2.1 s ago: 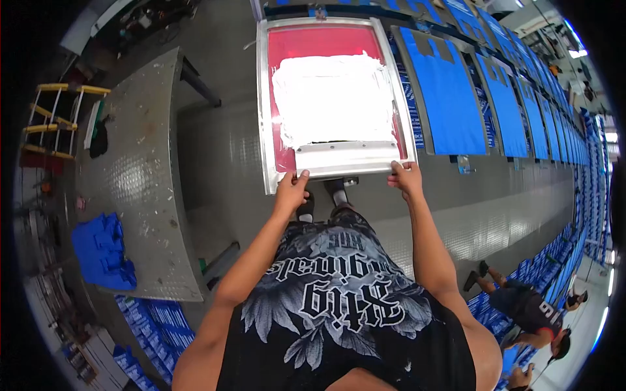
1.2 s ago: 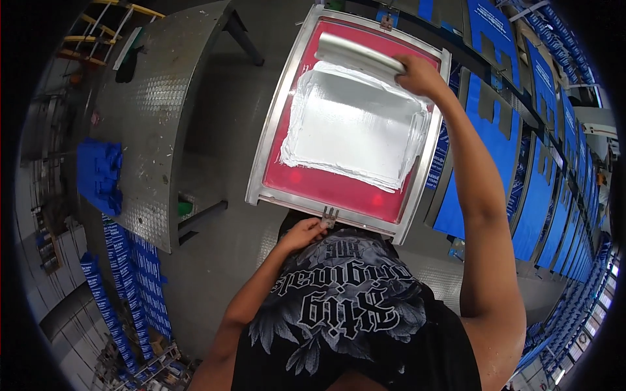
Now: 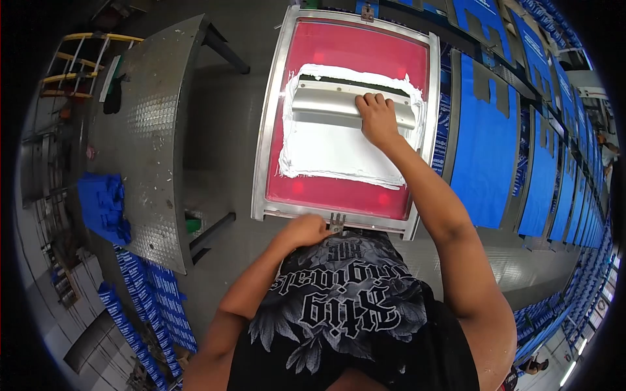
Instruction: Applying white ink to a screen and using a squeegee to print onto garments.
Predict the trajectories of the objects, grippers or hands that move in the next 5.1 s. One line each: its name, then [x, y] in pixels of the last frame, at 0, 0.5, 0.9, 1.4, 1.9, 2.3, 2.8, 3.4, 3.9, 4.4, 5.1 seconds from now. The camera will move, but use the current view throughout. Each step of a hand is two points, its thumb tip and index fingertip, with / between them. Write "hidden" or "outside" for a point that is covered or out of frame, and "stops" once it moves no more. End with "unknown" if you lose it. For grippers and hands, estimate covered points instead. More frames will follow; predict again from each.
metal-handled squeegee: [352, 105] [353, 120] [347, 161] [345, 187] [345, 193] [354, 96] [360, 88] [360, 90] [356, 97] [355, 67] [339, 147]
left hand: [335, 230]/[321, 230] [299, 125]/[307, 107] [289, 162]/[294, 147] [290, 194]/[296, 178] [294, 197]/[300, 180] [306, 103]/[307, 93] [314, 93]/[311, 85] [316, 97]/[312, 84] [313, 99]/[309, 88] [330, 217]/[317, 225] [343, 231]/[341, 246]
right hand: [370, 109]/[363, 100] [403, 133]/[396, 121] [411, 178]/[401, 162] [403, 203]/[395, 188] [399, 205]/[390, 189] [412, 119]/[404, 106] [416, 112]/[405, 98] [416, 114]/[407, 101] [411, 116]/[402, 103] [420, 78]/[405, 65] [394, 158]/[380, 139]

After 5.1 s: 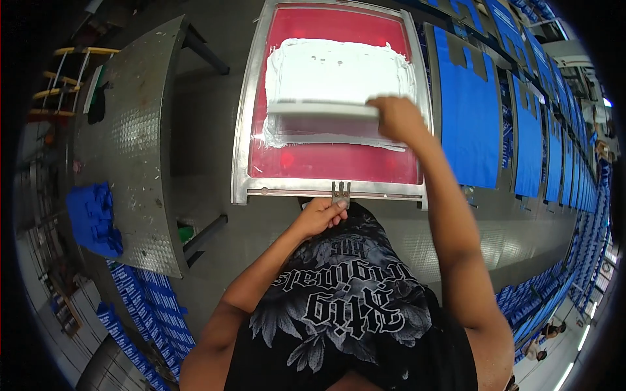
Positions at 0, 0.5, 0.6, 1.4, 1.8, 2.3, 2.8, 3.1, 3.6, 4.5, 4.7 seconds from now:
aluminium printing screen with red mesh: [335, 96] [342, 98] [341, 99] [408, 109] [451, 125] stops
metal-handled squeegee: [331, 115] [338, 130] [339, 123] [427, 133] [467, 143] [462, 132] [461, 152] [472, 169] [465, 155] [464, 127] [464, 120]
left hand: [344, 201]/[343, 219] [324, 196]/[318, 213] [309, 194]/[300, 207] [306, 143]/[302, 135] [406, 148]/[392, 140] [400, 135]/[387, 130] [415, 149]/[401, 133] [447, 163]/[450, 151] [431, 157]/[439, 144] [437, 125]/[436, 115] [437, 122]/[432, 109]
right hand: [386, 121]/[370, 105] [391, 139]/[391, 124] [384, 135]/[386, 119] [473, 153]/[471, 144] [503, 157]/[501, 150] [498, 147]/[496, 141] [495, 165]/[494, 154] [497, 179]/[492, 167] [491, 168]/[488, 156] [492, 142]/[486, 132] [495, 141]/[488, 130]

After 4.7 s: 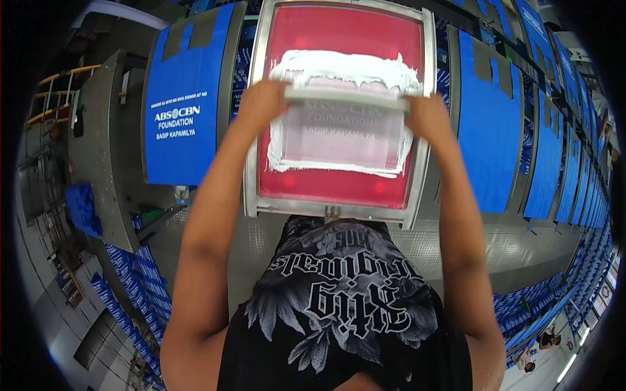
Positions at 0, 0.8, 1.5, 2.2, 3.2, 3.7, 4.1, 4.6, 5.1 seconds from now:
aluminium printing screen with red mesh: [342, 109] [342, 109] [343, 105] [344, 101] [347, 111] [405, 121] stops
metal-handled squeegee: [345, 101] [349, 157] [347, 48] [342, 180] [353, 136] [414, 139] [408, 129] [405, 156] [416, 96]
left hand: [295, 111]/[291, 96] [289, 156]/[294, 142] [329, 217]/[318, 221] [340, 220]/[337, 236] [254, 150]/[251, 141] [333, 143]/[325, 137] [328, 130]/[320, 126] [361, 155]/[347, 134] [378, 96]/[383, 86]
right hand: [413, 125]/[402, 111] [405, 164]/[397, 150] [413, 66]/[400, 44] [379, 188]/[366, 170] [414, 150]/[414, 140] [456, 158]/[456, 149] [452, 146]/[452, 138] [453, 170]/[452, 158] [453, 119]/[449, 108]

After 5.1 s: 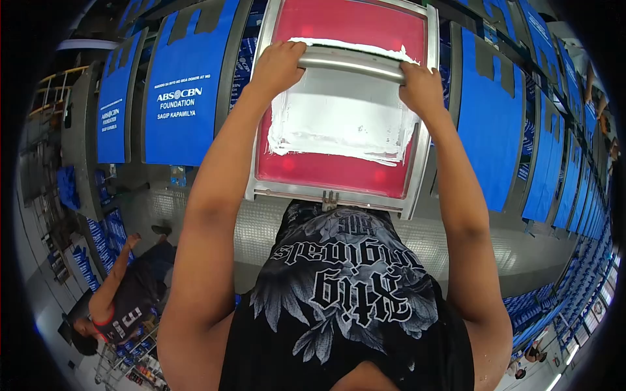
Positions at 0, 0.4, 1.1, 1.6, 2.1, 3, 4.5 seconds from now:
aluminium printing screen with red mesh: [345, 98] [345, 98] [345, 98] [345, 98] [345, 98] [340, 98] [384, 102]
metal-handled squeegee: [350, 64] [342, 172] [345, 117] [342, 138] [344, 158] [344, 34] [391, 131]
left hand: [297, 70]/[301, 57] [291, 172]/[297, 156] [293, 118]/[298, 107] [292, 133]/[297, 120] [288, 152]/[295, 138] [334, 212]/[331, 222] [286, 146]/[281, 136]
right hand: [409, 89]/[402, 76] [400, 183]/[392, 167] [404, 132]/[394, 118] [401, 147]/[390, 131] [402, 169]/[390, 154] [395, 44]/[379, 27] [453, 150]/[453, 142]

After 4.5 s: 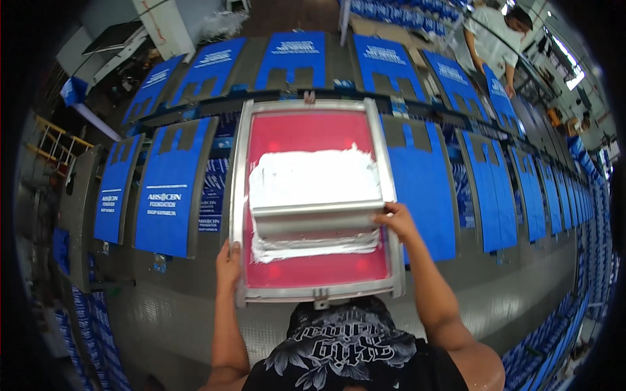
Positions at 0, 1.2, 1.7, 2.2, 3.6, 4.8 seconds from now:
aluminium printing screen with red mesh: [313, 198] [404, 206] [402, 202] stops
metal-handled squeegee: [319, 219] [412, 214] [421, 245] [416, 232] [415, 216] [415, 226]
left hand: [239, 242]/[237, 236] [348, 228]/[340, 227] [388, 248]/[389, 235] [379, 247]/[383, 228] [386, 221]/[385, 210] [423, 283]/[420, 296]
right hand: [375, 218]/[375, 213] [453, 214]/[451, 207] [458, 246]/[449, 235] [453, 231]/[445, 222] [451, 217]/[443, 210] [446, 225]/[434, 216]

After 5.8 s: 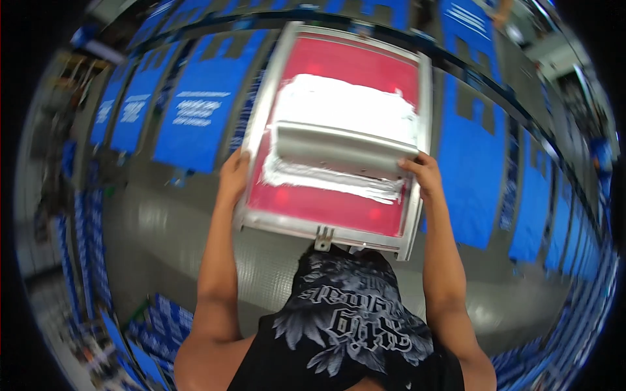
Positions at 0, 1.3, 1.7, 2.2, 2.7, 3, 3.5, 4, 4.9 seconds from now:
aluminium printing screen with red mesh: [340, 135] [373, 156] [373, 148] [373, 148] [373, 148] [373, 148] [373, 148] [373, 148] [367, 148]
metal-handled squeegee: [344, 149] [379, 160] [373, 191] [377, 149] [383, 129] [370, 195] [370, 192] [374, 182] [378, 104]
left hand: [246, 154]/[245, 146] [307, 155]/[302, 149] [342, 189]/[342, 174] [340, 150]/[347, 140] [354, 129]/[352, 121] [332, 186]/[343, 176] [334, 180]/[343, 172] [335, 172]/[340, 166] [355, 231]/[349, 243]
right hand: [398, 163]/[399, 155] [419, 172]/[420, 166] [413, 202]/[410, 193] [413, 167]/[407, 155] [418, 146]/[412, 136] [409, 203]/[403, 193] [411, 199]/[403, 190] [414, 192]/[406, 183] [414, 120]/[407, 106]

